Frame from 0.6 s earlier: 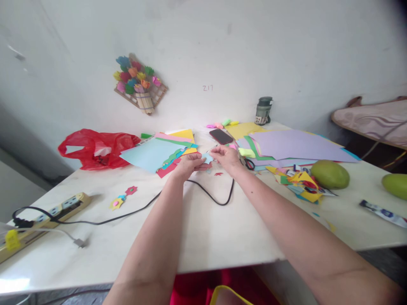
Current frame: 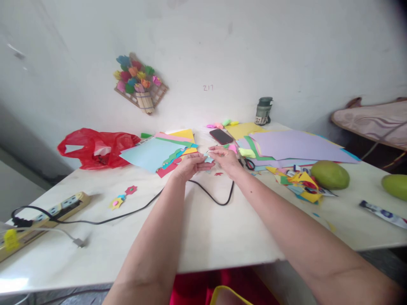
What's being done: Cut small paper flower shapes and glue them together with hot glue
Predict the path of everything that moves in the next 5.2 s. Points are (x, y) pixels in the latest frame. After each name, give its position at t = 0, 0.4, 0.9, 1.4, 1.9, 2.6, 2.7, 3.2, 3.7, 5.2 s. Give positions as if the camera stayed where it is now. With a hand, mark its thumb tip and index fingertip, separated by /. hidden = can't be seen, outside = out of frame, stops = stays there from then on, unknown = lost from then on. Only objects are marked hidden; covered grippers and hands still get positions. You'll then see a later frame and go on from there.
light blue paper flower: (208, 158) (208, 158) (208, 156) (208, 159) (209, 160) (209, 159) (209, 159) (208, 159) (199, 155) (195, 155)
left hand: (206, 158)/(206, 158) (206, 158)/(205, 157) (206, 159)/(206, 158) (209, 160)/(207, 160) (208, 160)/(205, 159) (207, 160)/(206, 159) (207, 159)/(206, 159) (205, 158)/(206, 158) (199, 154)/(197, 155) (194, 154)/(190, 157)
right hand: (209, 154)/(208, 155) (210, 149)/(205, 152) (212, 149)/(217, 152) (208, 156)/(210, 159) (208, 155)/(212, 159) (209, 156)/(210, 154) (209, 154)/(209, 153) (208, 157)/(207, 157) (213, 152)/(217, 160) (206, 177)/(202, 176)

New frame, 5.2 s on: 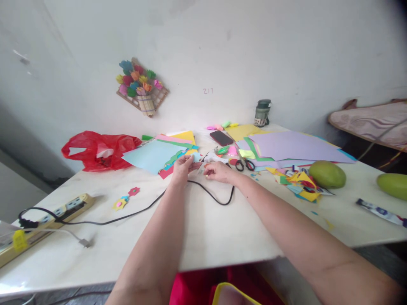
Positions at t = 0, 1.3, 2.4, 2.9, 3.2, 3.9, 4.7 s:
light blue paper flower: (196, 157) (210, 160) (195, 154) (195, 156) (196, 156) stops
white corded hot glue gun: (215, 158) hidden (216, 157) (222, 141) (219, 145) (217, 150) (218, 150)
left hand: (196, 156)/(192, 158) (206, 156)/(205, 162) (197, 156)/(192, 156) (196, 157)/(194, 157) (197, 158)/(195, 159) (199, 159)/(198, 161) (200, 159)/(197, 162)
right hand: (208, 178)/(203, 177) (209, 155)/(214, 162) (223, 160)/(217, 152) (219, 154)/(220, 151) (215, 156)/(220, 159) (214, 158)/(219, 162) (214, 159)/(221, 163)

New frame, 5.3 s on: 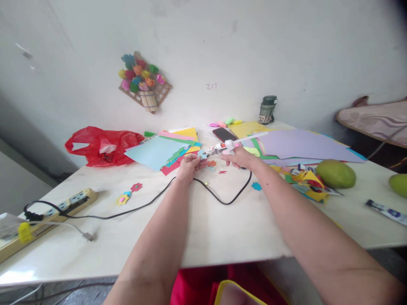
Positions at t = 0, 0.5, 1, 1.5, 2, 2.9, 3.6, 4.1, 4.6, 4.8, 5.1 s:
white corded hot glue gun: (222, 148) (222, 148) (222, 147) (222, 148) (223, 148) (223, 145) (226, 151) (222, 161) (220, 165) stops
right hand: (218, 158)/(226, 161) (218, 157)/(227, 162) (218, 157)/(227, 161) (218, 158)/(226, 160) (218, 157)/(225, 159) (218, 154)/(228, 159) (228, 156)/(228, 152) (227, 164)/(223, 158) (215, 167)/(212, 165) (213, 184)/(204, 182) (217, 180)/(207, 180)

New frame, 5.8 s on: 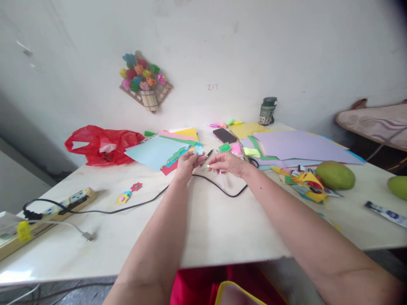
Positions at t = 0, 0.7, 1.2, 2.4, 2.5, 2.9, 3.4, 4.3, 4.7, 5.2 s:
light blue paper flower: (198, 150) (202, 152) (202, 153) (206, 155) stops
tiny yellow paper circle: (209, 169) (216, 159) (217, 157) (218, 156) (218, 156) (218, 156) (218, 156) hidden hidden hidden
left hand: (200, 153)/(197, 154) (202, 154)/(200, 156) (203, 155)/(200, 156) (207, 157)/(204, 159) (207, 157)/(204, 159) (208, 158)/(206, 159) (207, 158)/(205, 159) (211, 159)/(210, 160) stops
right hand: (210, 168)/(207, 168) (218, 161)/(213, 157) (217, 158)/(218, 156) (217, 152)/(217, 154) (217, 152)/(217, 155) (217, 152)/(219, 153) (218, 151)/(217, 153) (213, 154)/(213, 153) (218, 149)/(218, 149) (218, 148)/(219, 152)

